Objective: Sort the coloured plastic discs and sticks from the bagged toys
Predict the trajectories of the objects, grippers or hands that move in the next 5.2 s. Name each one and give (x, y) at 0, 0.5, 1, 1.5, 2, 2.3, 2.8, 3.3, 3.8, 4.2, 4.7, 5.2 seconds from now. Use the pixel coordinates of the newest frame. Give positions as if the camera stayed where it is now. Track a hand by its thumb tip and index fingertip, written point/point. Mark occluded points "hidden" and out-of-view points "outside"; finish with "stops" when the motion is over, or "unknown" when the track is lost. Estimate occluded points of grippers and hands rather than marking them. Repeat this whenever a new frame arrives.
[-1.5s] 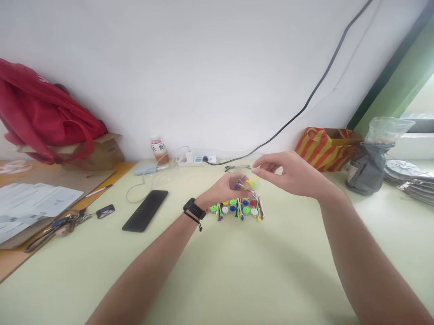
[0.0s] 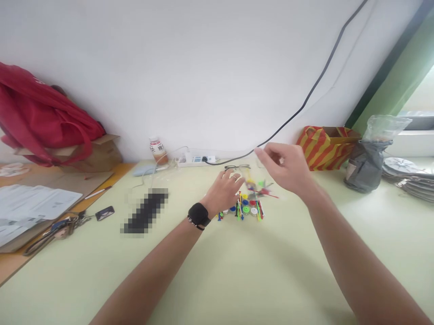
clear plastic bag of coloured discs and sticks: (256, 183) (254, 188) (254, 192) (258, 192) (243, 220) (241, 222) (234, 224) (236, 227) (238, 229) (238, 228) (235, 231) (236, 235)
left hand: (237, 194)/(245, 185) (237, 192)/(248, 185) (245, 205)/(252, 191) (271, 218)/(270, 191) (248, 235)/(250, 221) (246, 233)/(249, 217) (239, 216)/(241, 212) (237, 211)/(243, 213) (235, 211)/(238, 206) (226, 205)/(227, 200) (228, 207)/(225, 205) (231, 209)/(230, 204)
right hand: (254, 156)/(277, 171) (254, 160)/(277, 173) (252, 164)/(275, 174) (257, 157)/(266, 173) (246, 213)/(247, 217) (246, 225)/(248, 229) (250, 182)/(251, 174) (244, 214)/(244, 209) (250, 213)/(250, 214) (254, 203)/(249, 201) (251, 206)/(250, 206) (246, 210)/(246, 204)

